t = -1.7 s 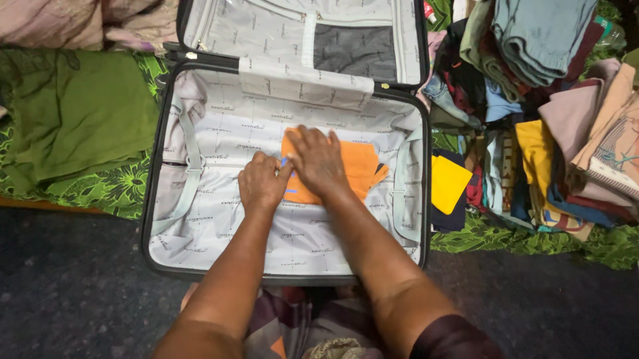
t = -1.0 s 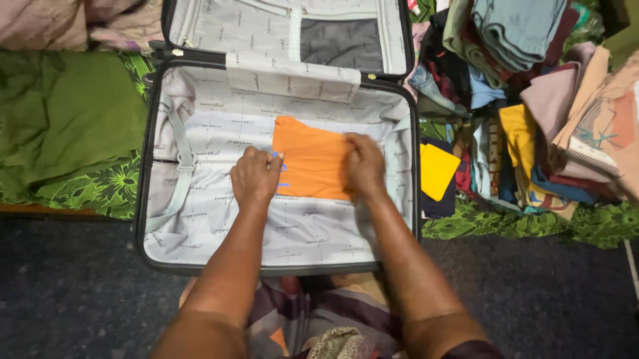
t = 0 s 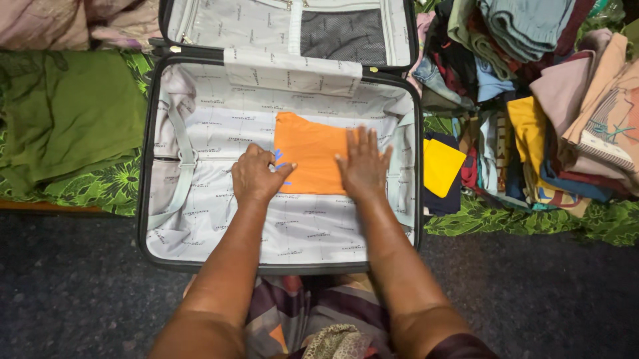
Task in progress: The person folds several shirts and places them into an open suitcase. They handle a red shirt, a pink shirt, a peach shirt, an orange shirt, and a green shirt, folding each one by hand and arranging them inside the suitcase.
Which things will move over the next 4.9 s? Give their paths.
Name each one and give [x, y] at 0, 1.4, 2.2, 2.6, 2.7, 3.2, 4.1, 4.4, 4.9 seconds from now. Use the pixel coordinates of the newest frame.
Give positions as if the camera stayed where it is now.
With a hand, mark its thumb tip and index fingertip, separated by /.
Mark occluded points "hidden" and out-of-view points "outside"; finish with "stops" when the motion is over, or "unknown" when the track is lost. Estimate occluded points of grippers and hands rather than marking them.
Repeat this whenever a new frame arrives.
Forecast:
left hand: [294, 167]/[274, 165] [287, 173]/[282, 147] [291, 175]/[276, 142] [293, 176]/[267, 140] [290, 173]/[272, 142] [295, 178]/[273, 145] [296, 178]/[274, 145] [295, 179]/[273, 146] [283, 168]/[265, 140]
right hand: [335, 156]/[350, 130] [295, 196]/[301, 163] [296, 172]/[302, 146] [305, 162]/[317, 134] [283, 171]/[286, 141] [312, 158]/[323, 128] [297, 135]/[301, 109] [336, 128]/[349, 104] [311, 189]/[321, 154]

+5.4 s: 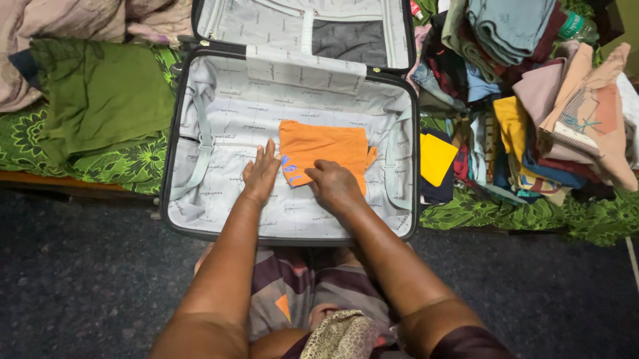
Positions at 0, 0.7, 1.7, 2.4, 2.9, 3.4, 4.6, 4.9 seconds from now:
orange shirt with soccer ball print: [323, 154] [324, 144] [325, 139] [338, 149] [342, 149] [333, 153] [355, 156] [447, 121]
left hand: [279, 159]/[270, 142] [279, 159]/[270, 142] [278, 157]/[269, 141] [276, 154]/[269, 140] [294, 166]/[278, 144] [300, 175]/[280, 148] [294, 168]/[278, 144] [291, 165]/[277, 141]
right hand: [311, 182]/[307, 171] [331, 152]/[326, 146] [343, 140]/[337, 140] [376, 135]/[380, 131] [309, 209]/[309, 178] [338, 133]/[347, 108] [361, 144]/[363, 130] [458, 103]/[459, 86]

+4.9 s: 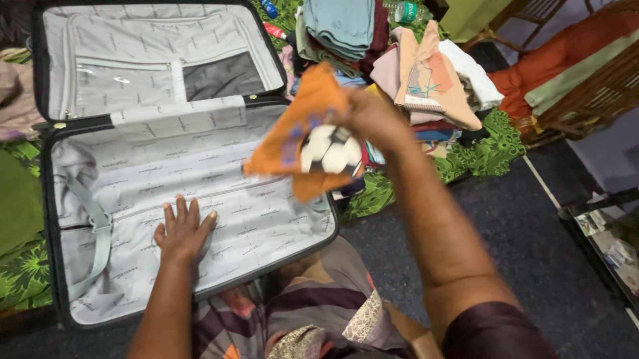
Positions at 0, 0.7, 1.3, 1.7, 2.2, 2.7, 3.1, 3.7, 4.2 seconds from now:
orange shirt with soccer ball print: [310, 138] [441, 71] [329, 79] stops
olive green shirt: [18, 199] [18, 199] [18, 199] [18, 199] [18, 199] outside outside outside [158, 211]
left hand: [215, 218]/[193, 199] [212, 216]/[191, 197] [211, 218]/[187, 200] [109, 190]/[109, 175] [35, 228]/[15, 220] [12, 226]/outside outside outside [230, 225]/[220, 201]
right hand: [329, 115]/[326, 101] [463, 95]/[459, 95] [300, 186]/[303, 169] [262, 240]/[260, 207] [262, 237]/[259, 205] [263, 234]/[258, 203] [266, 233]/[261, 202] [258, 225]/[260, 199] [242, 192]/[252, 168]

